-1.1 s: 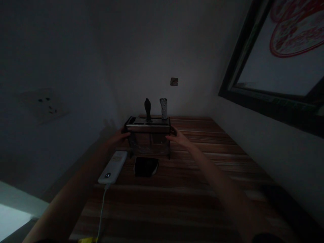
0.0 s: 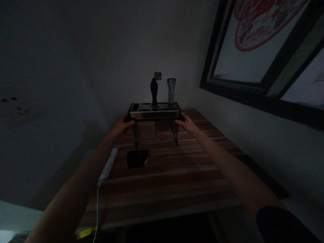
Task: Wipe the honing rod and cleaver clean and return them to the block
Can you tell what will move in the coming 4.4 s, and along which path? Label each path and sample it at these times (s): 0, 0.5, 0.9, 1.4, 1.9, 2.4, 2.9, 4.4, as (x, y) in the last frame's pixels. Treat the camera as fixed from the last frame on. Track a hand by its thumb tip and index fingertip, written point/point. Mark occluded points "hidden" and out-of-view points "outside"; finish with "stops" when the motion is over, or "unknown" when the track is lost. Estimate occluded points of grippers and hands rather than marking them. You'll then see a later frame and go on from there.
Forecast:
steel and clear plastic knife block: (155, 123) (174, 127) stops
black-handled honing rod: (155, 111) (173, 116) stops
black cloth with white edging: (137, 159) (137, 159) (137, 159) (137, 159) (137, 159) (137, 159) (137, 159) (151, 165)
left hand: (135, 122)/(135, 113) (157, 127)/(156, 118) (157, 128)/(156, 121) (157, 127)/(155, 119) (157, 128)/(154, 117) (154, 129)/(148, 116) (134, 151)/(136, 144) (146, 157)/(146, 155)
right hand: (175, 122)/(173, 112) (192, 124)/(190, 116) (191, 126)/(189, 118) (189, 126)/(188, 119) (188, 126)/(187, 118) (191, 127)/(192, 119) (163, 155)/(160, 152) (157, 161)/(155, 155)

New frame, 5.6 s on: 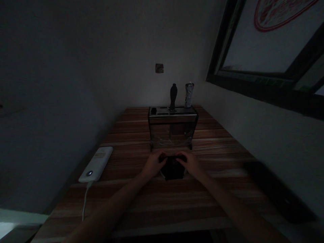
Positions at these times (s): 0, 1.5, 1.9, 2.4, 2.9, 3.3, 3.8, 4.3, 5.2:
left hand: (166, 159)/(168, 156) (161, 156)/(165, 154) (162, 156)/(165, 154) (162, 156)/(165, 154) (161, 155)/(165, 154) (162, 156)/(166, 155) (161, 156)/(166, 155) (163, 139)/(170, 137) (174, 102)/(175, 102)
right hand: (177, 158)/(175, 156) (183, 153)/(181, 154) (183, 154)/(181, 155) (180, 155)/(179, 155) (178, 162)/(179, 157) (178, 162)/(179, 157) (179, 162)/(179, 158) (179, 160)/(177, 154) (178, 160)/(178, 157)

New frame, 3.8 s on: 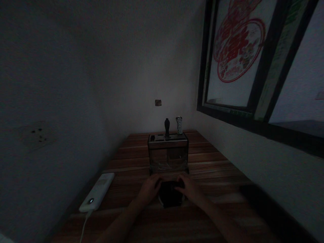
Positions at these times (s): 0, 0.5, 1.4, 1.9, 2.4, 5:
black-handled honing rod: (168, 142) (168, 142) (167, 141) (167, 141) hidden (172, 170)
black cloth with white edging: (172, 194) (172, 194) (172, 194) (172, 194) (172, 194) (178, 179)
left hand: (160, 181)/(164, 181) (160, 162)/(166, 160) (169, 130)/(170, 130) (170, 132)/(168, 136) unknown
right hand: (178, 188)/(178, 183) (178, 186)/(176, 179) (177, 186)/(176, 182) (176, 186)/(175, 183) (177, 186)/(175, 182) (185, 172)/(184, 169)

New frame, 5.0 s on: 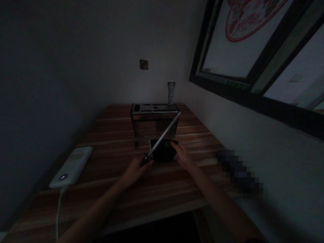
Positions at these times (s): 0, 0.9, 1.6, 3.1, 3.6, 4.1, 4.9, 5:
black-handled honing rod: (158, 142) (165, 152) (168, 154) (171, 161) (167, 157) (165, 155) stops
black cloth with white edging: (164, 151) (180, 135) (186, 131) (185, 139) (172, 146) (166, 151) (162, 157) (162, 157)
left hand: (153, 161)/(150, 168) (159, 170)/(154, 179) (161, 172)/(156, 180) (164, 176)/(160, 184) (163, 174)/(159, 182) (161, 172)/(157, 181) (159, 170)/(161, 174) (159, 170)/(160, 174)
right hand: (172, 143)/(171, 141) (193, 132)/(186, 130) (200, 129)/(191, 125) (193, 132)/(185, 131) (175, 141)/(174, 141) (164, 153)/(166, 146) (157, 160)/(160, 153) (157, 159)/(161, 153)

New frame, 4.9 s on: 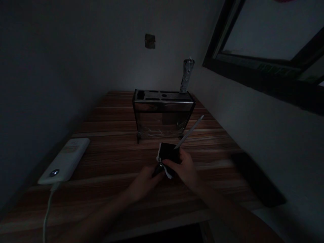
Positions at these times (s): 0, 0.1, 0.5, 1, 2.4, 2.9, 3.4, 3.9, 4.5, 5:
black cloth with white edging: (170, 158) (170, 157) (173, 155) (187, 143) (202, 137) (180, 149) (170, 158) (171, 157) (179, 150) (192, 142)
left hand: (165, 172)/(167, 175) (165, 172)/(166, 175) (165, 170)/(163, 177) (165, 169)/(162, 172) (166, 172)/(164, 176) (165, 170)/(162, 175) (165, 170)/(165, 172) (165, 169)/(164, 173) (164, 168)/(164, 170) (165, 169)/(166, 169)
right hand: (163, 161)/(167, 152) (164, 159)/(168, 151) (169, 154)/(172, 149) (185, 141)/(187, 137) (203, 132)/(204, 130) (177, 147)/(178, 144) (164, 160)/(168, 153) (166, 157)/(169, 151) (175, 149)/(177, 144) (190, 138)/(192, 135)

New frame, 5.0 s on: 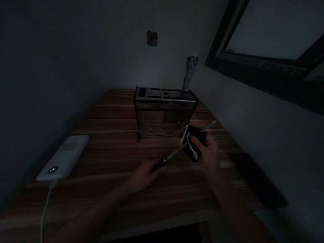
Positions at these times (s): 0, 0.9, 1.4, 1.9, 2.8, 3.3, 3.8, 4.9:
black cloth with white edging: (193, 142) (213, 133) (197, 140) (176, 153) (175, 153) (190, 142) (210, 134) (204, 136)
right hand: (192, 137)/(194, 135) (217, 127)/(216, 126) (198, 135)/(199, 133) (173, 151)/(175, 146) (171, 152)/(174, 147) (189, 138)/(190, 135) (213, 128)/(213, 126) (205, 131)/(206, 129)

